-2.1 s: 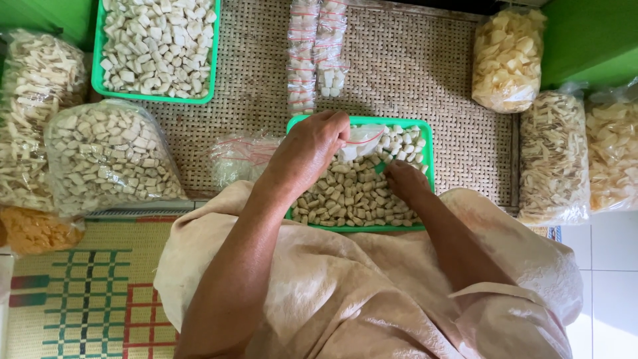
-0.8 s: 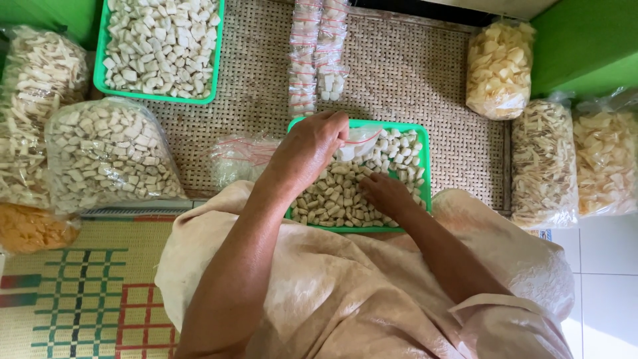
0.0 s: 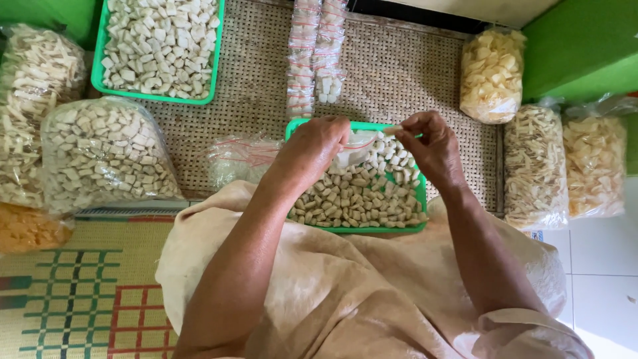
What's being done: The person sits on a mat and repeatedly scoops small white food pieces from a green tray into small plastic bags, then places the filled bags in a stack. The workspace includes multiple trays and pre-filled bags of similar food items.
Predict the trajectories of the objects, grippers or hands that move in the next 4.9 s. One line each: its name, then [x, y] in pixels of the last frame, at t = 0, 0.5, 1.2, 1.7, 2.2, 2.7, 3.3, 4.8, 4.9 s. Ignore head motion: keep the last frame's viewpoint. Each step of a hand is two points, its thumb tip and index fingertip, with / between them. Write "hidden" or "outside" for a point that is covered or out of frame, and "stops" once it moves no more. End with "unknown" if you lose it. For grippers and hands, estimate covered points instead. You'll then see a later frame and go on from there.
small clear zip bag with red seal: [357, 149] [351, 160] [350, 165] [347, 165] [364, 174] [366, 167] [362, 96] [332, 77] [332, 77]
left hand: [336, 145]/[336, 148] [339, 156]/[342, 153] [341, 158]/[342, 156] [345, 158]/[345, 154] [356, 171]/[357, 168] [358, 159]/[354, 159] [338, 170]/[345, 143] [318, 185]/[320, 185] [292, 173]/[298, 172]
right hand: [395, 134]/[406, 125] [367, 141]/[364, 138] [366, 146]/[363, 146] [366, 159]/[360, 148] [376, 165]/[374, 154] [379, 156]/[377, 150] [377, 94]/[379, 89] [397, 73]/[392, 70] [428, 75]/[415, 74]

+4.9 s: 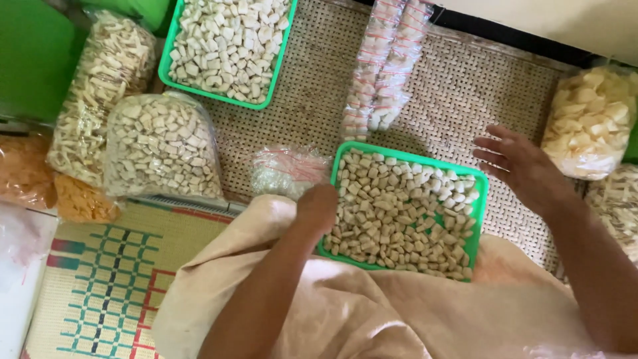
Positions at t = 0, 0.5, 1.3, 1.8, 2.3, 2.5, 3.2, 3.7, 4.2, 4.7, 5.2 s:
small clear zip bag with red seal: hidden hidden hidden [263, 172] [335, 179] [410, 211] [461, 226] [460, 244] [458, 228] [483, 235] [459, 246]
left hand: [322, 210]/[328, 208] [310, 183]/[297, 176] [313, 189]/[305, 182] [267, 187]/[268, 187] [337, 177]/[333, 167] [411, 221]/[400, 204] [457, 242]/[445, 230] [449, 241]/[426, 227] [464, 257]/[459, 218] [492, 234]/[477, 214] [481, 246]/[455, 220]
right hand: [505, 141]/[487, 129] [637, 230]/[614, 210] [620, 229]/[599, 209] outside/[617, 207] [610, 238]/[591, 211] [497, 253]/[506, 208] [489, 228]/[499, 216] [498, 264]/[504, 244] [494, 236]/[503, 226] [526, 251]/[539, 234] [508, 236]/[513, 231]

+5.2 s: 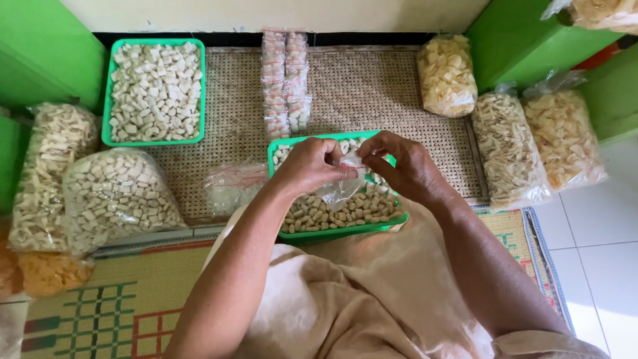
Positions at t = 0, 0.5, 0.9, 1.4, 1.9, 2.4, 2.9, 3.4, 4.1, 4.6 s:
small clear zip bag with red seal: [343, 182] [342, 181] [335, 184] [349, 182] [358, 178] [339, 156] [337, 159] [337, 161] [337, 167] [342, 170]
left hand: [357, 177]/[339, 168] [358, 180]/[339, 172] [349, 180]/[336, 169] [339, 175]/[342, 165] [337, 181]/[345, 186] [313, 160]/[320, 160] [310, 168]/[317, 165] [306, 170]/[319, 167] [311, 166]/[321, 170] [325, 171]/[327, 175]
right hand: [364, 160]/[362, 155] [361, 166]/[352, 160] [358, 180]/[358, 173] [352, 168]/[353, 167] [378, 172]/[365, 178] [380, 162]/[372, 157] [365, 193]/[363, 183] [360, 198]/[357, 191] [348, 190]/[359, 182] [360, 154]/[353, 137]

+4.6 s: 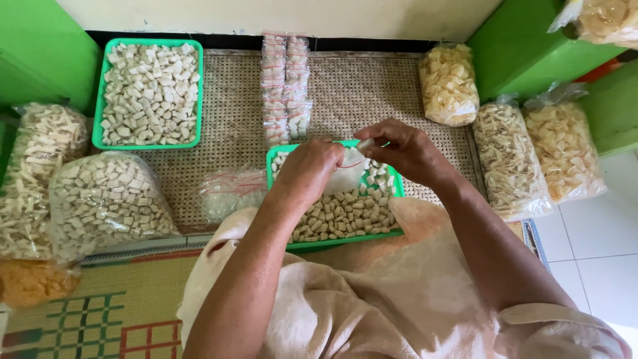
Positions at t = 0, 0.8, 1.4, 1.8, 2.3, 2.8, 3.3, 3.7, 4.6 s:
small clear zip bag with red seal: [347, 170] [347, 167] [350, 157] [350, 159] [350, 159] [350, 152] [349, 155] [349, 158] [350, 164]
left hand: [329, 170]/[331, 175] [331, 167]/[330, 169] [332, 162]/[330, 163] [332, 162]/[330, 161] [330, 156]/[327, 158] [331, 155]/[328, 155] [328, 155]/[329, 157] [325, 161]/[328, 159] [328, 163]/[329, 165]
right hand: [366, 153]/[360, 136] [367, 157]/[362, 138] [350, 178]/[352, 171] [338, 182]/[338, 180] [344, 178]/[340, 164] [387, 206]/[384, 199] [384, 181]/[375, 177] [381, 201]/[374, 189] [371, 136]/[376, 115]

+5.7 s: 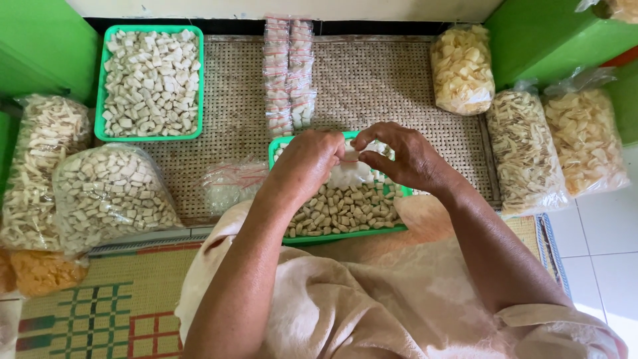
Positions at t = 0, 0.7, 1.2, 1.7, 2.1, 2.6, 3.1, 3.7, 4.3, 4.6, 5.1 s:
small clear zip bag with red seal: [350, 167] [346, 171] [352, 168] [348, 167] [340, 145] [337, 143] [340, 146] [347, 159] [339, 165] [347, 165] [337, 145]
left hand: [335, 163]/[334, 165] [337, 165]/[334, 166] [339, 164]/[334, 165] [335, 161]/[333, 161] [321, 141]/[317, 149] [315, 143]/[315, 150] [320, 145]/[316, 151] [324, 160]/[326, 159] [328, 165]/[330, 161] [329, 164]/[331, 160] [317, 142]/[315, 148]
right hand: [360, 157]/[358, 145] [355, 172]/[347, 158] [357, 164]/[363, 157] [359, 155]/[354, 157] [366, 140]/[361, 130] [330, 189]/[323, 186] [358, 162]/[358, 156] [359, 133]/[356, 124] [363, 144]/[356, 149] [368, 146]/[350, 150] [383, 113]/[368, 111]

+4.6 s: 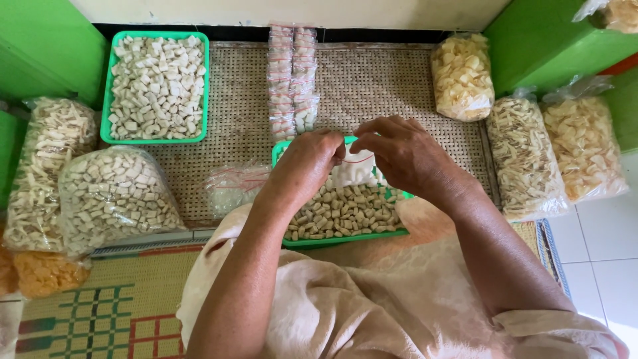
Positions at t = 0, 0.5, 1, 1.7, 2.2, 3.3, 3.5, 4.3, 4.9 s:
small clear zip bag with red seal: [354, 167] [345, 147] [343, 143] [342, 147] [342, 150] [342, 169] [344, 167] [341, 153] [339, 143]
left hand: [336, 165]/[338, 161] [325, 143]/[324, 149] [322, 142]/[325, 145] [320, 145]/[321, 150] [323, 146]/[322, 151] [328, 163]/[333, 164] [326, 161]/[332, 162] [324, 153]/[323, 155] [320, 142]/[320, 146]
right hand: [375, 148]/[358, 152] [388, 117]/[374, 114] [341, 181]/[336, 175] [338, 195]/[335, 188] [355, 159]/[364, 152] [351, 155]/[351, 153] [345, 165]/[348, 156] [358, 148]/[349, 133] [374, 183]/[370, 173]

